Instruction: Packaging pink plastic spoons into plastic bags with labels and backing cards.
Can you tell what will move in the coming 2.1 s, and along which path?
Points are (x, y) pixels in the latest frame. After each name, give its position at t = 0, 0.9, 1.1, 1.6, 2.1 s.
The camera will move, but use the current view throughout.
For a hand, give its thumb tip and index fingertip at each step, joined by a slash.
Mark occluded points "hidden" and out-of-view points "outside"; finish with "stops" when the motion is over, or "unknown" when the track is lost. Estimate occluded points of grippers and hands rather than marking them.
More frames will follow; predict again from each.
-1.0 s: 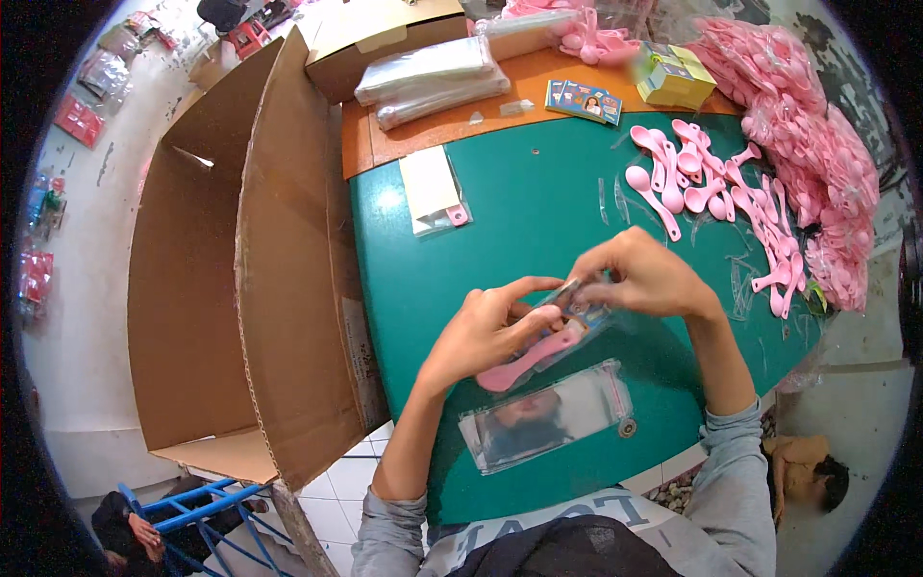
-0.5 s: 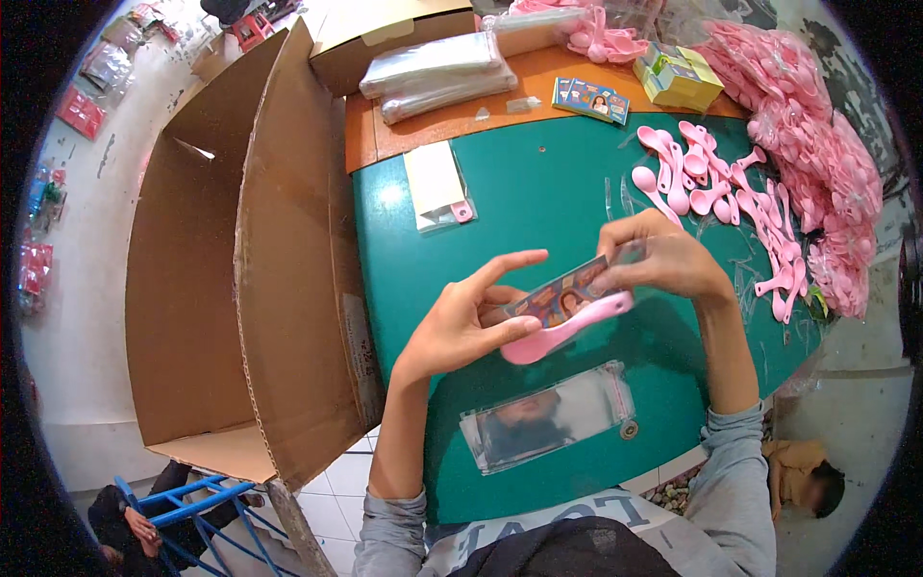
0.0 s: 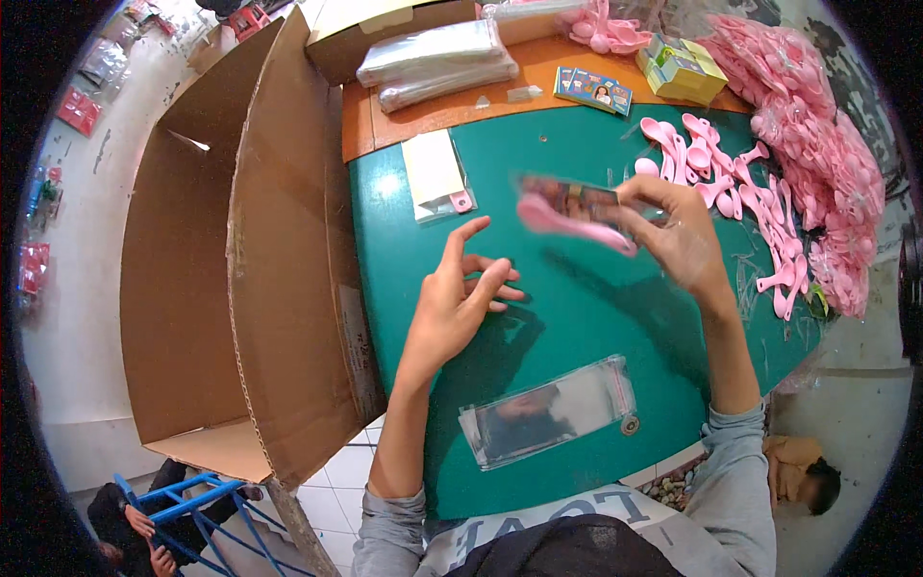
clear bag with pink spoon and card: (584, 213) (549, 228) (548, 231) (548, 240) (547, 247)
left hand: (504, 262)/(486, 213) (516, 288)/(522, 263) (513, 287)/(519, 272) (531, 282)/(532, 256) (535, 288)/(541, 263)
right hand: (611, 221)/(611, 206) (557, 323)/(559, 312) (558, 324)/(561, 308) (553, 331)/(551, 315) (718, 214)/(717, 210)

